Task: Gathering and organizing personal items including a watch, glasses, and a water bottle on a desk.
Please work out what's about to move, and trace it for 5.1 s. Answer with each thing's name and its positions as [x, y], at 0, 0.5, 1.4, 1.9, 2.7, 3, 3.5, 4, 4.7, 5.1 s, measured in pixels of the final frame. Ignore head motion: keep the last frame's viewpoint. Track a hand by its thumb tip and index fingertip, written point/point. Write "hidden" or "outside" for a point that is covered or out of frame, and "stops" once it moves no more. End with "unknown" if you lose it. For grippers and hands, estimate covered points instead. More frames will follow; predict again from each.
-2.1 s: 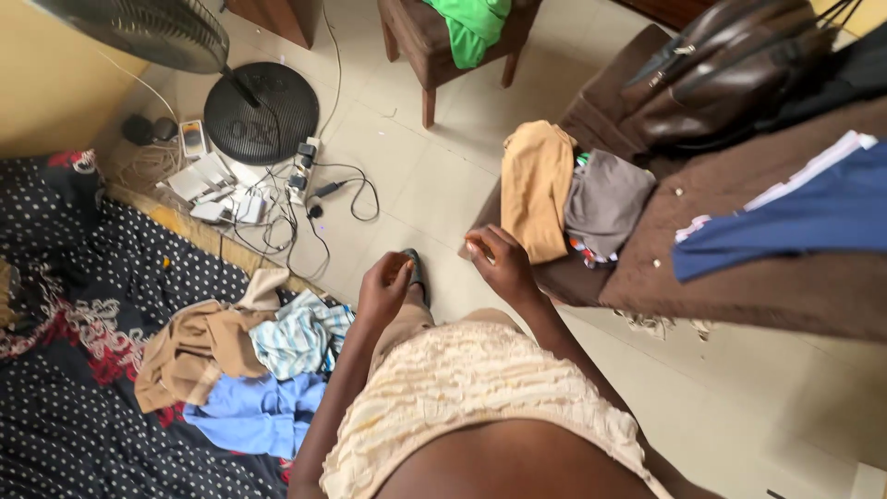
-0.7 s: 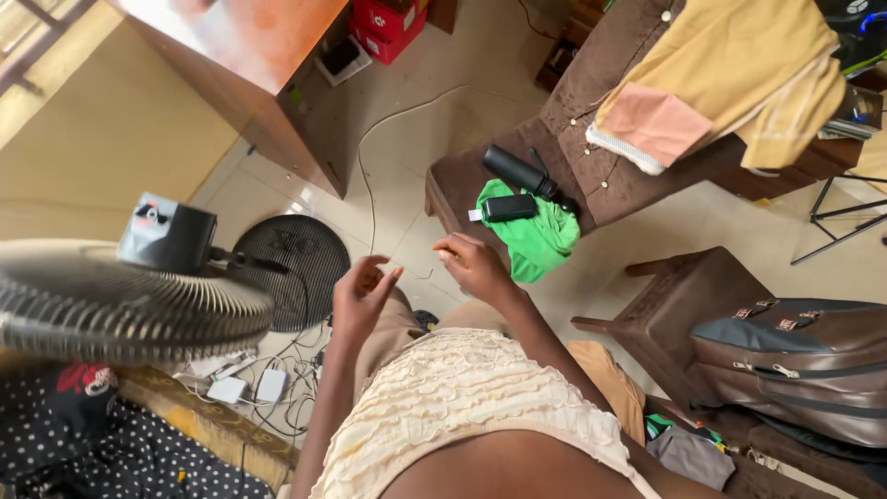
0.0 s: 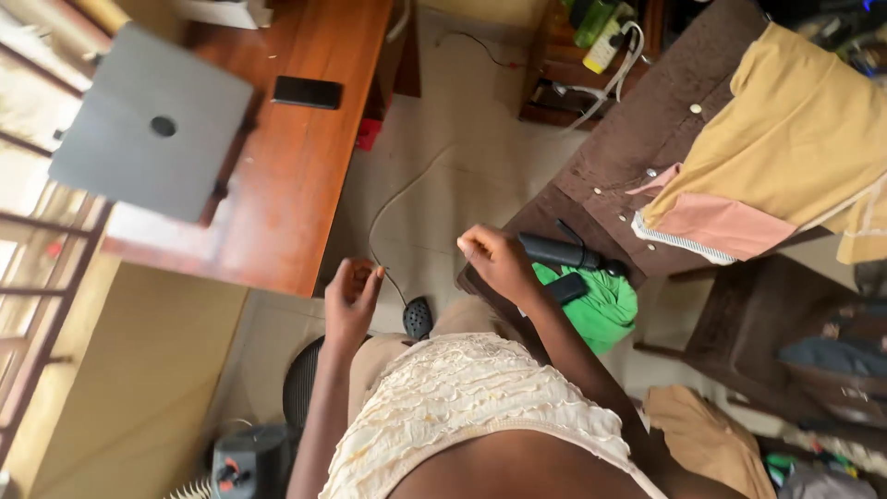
green water bottle with black and lime lid: [593, 24] [593, 24] [593, 24] [593, 24] [595, 20] [589, 28] [590, 31] outside outside outside
left hand: [382, 271]/[374, 269] [429, 149]/[425, 147] outside outside outside outside outside outside outside outside
right hand: [460, 244]/[467, 245] [485, 101]/[476, 119] outside outside outside outside outside outside outside outside

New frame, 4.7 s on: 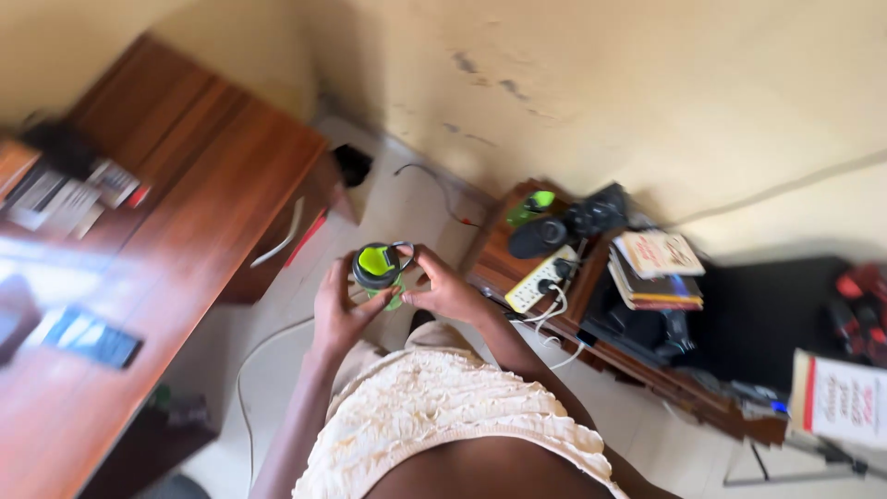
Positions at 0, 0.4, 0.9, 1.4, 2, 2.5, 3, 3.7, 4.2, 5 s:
green water bottle with black and lime lid: [378, 272] [248, 308] [74, 305] outside outside outside stops
left hand: [393, 292]/[358, 252] [223, 340]/[172, 311] outside outside outside outside outside outside [207, 290]/[195, 256] [517, 228]/[520, 200]
right hand: [404, 298]/[400, 249] [232, 347]/[198, 294] [10, 357]/outside outside outside outside outside outside [215, 285]/[209, 260] [536, 226]/[552, 210]

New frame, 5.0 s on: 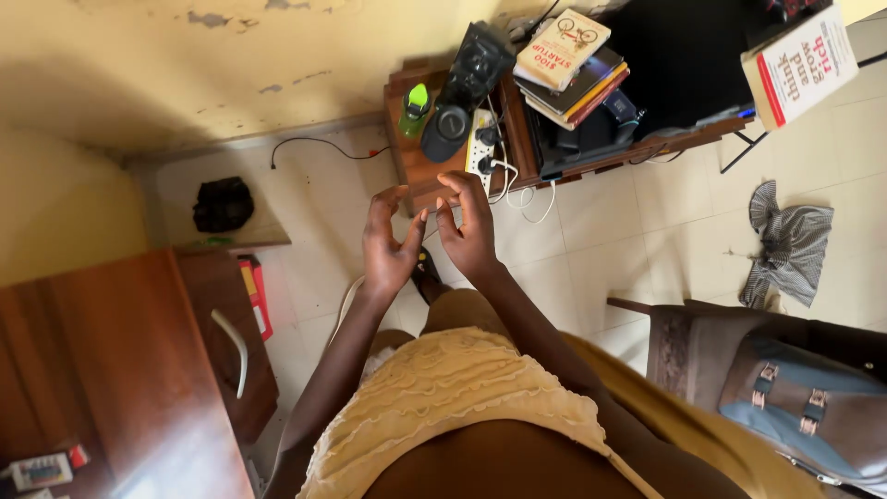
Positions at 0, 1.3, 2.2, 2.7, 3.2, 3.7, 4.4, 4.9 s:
green water bottle with black and lime lid: [414, 111] [417, 114] [342, 280] [244, 493] outside outside outside outside
left hand: [424, 215]/[404, 188] [421, 111]/[413, 73] [353, 327]/[291, 299] outside outside outside outside outside
right hand: [440, 201]/[441, 176] [418, 107]/[422, 79] [330, 322]/[310, 283] outside outside outside outside outside

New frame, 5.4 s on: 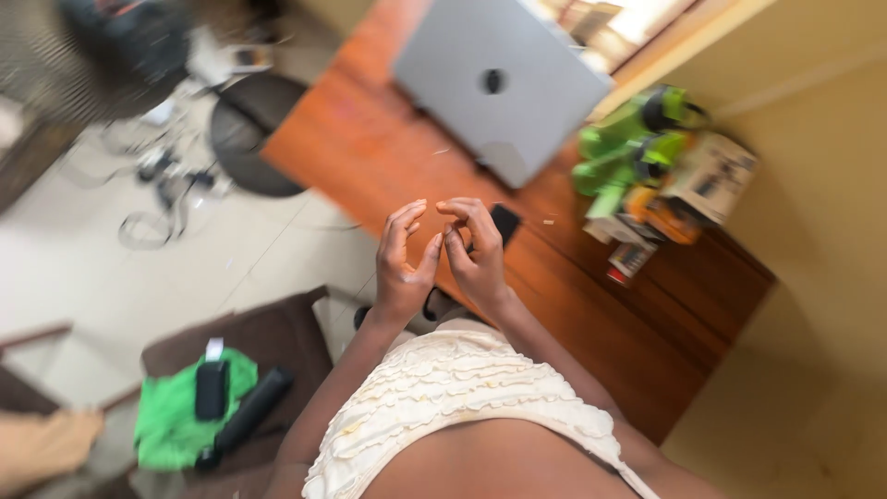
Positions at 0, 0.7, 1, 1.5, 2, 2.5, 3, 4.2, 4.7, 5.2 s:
black water bottle: [249, 413] [249, 413] [249, 413] [231, 432] [231, 429] [223, 409] [258, 333] [568, 174] [577, 163] [581, 165]
left hand: [436, 238]/[422, 207] [150, 447]/[105, 457] [155, 488]/outside [225, 453]/[229, 456] [207, 458]/[217, 452] [199, 453]/[183, 453] [241, 394]/[187, 371] [598, 195]/[587, 147] [605, 179]/[596, 131] [576, 198]/[573, 159]
right hand: [452, 230]/[442, 208] [122, 437]/[92, 448] [128, 477]/[96, 493] [215, 459]/[182, 459] [222, 458]/[185, 448] [223, 452]/[178, 433] [237, 398]/[219, 350] [560, 213]/[605, 183] [569, 202]/[604, 179] [569, 222]/[592, 201]

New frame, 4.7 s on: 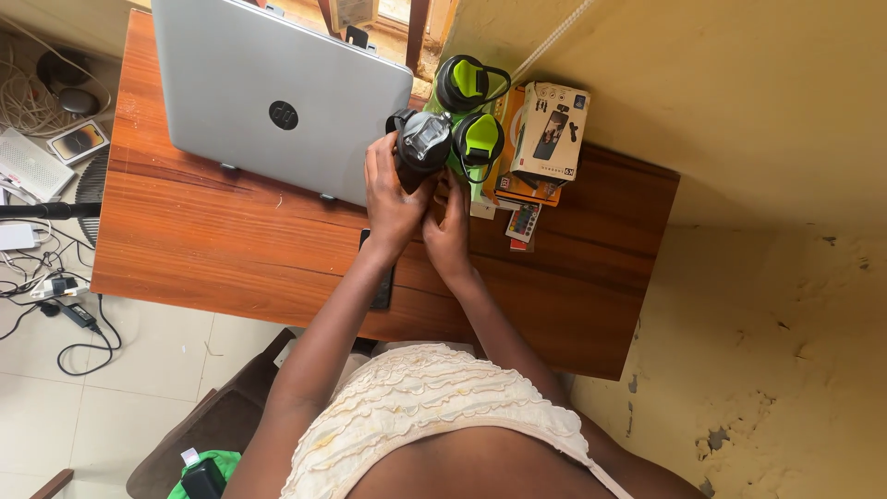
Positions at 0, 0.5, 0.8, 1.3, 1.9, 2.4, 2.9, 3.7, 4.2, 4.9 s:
left hand: [438, 174]/[397, 130] [413, 212]/[384, 175] [330, 290]/[307, 272] outside outside outside outside outside outside outside
right hand: [423, 202]/[447, 165] [426, 232]/[437, 201] [343, 285]/[334, 266] outside outside outside outside outside outside outside

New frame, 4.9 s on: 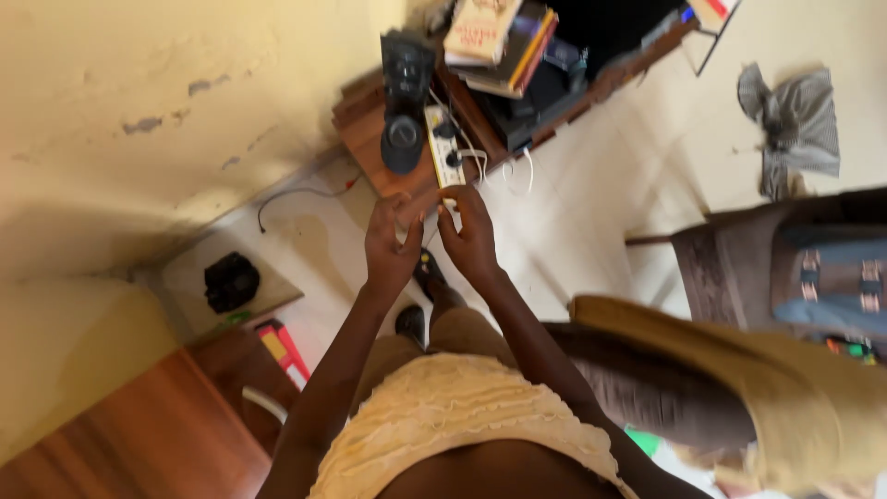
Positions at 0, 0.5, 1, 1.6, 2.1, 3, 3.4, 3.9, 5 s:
black cylindrical speaker: [402, 141] [402, 143] [405, 156] [388, 199] [348, 379] outside outside outside outside
left hand: [419, 216]/[405, 196] [410, 125]/[387, 91] [413, 149]/[385, 104] [392, 205]/[358, 168] [368, 445]/[286, 453] outside outside outside outside
right hand: [441, 207]/[441, 193] [427, 118]/[422, 99] [412, 154]/[403, 102] [398, 206]/[368, 155] [375, 439]/[301, 404] outside outside outside outside

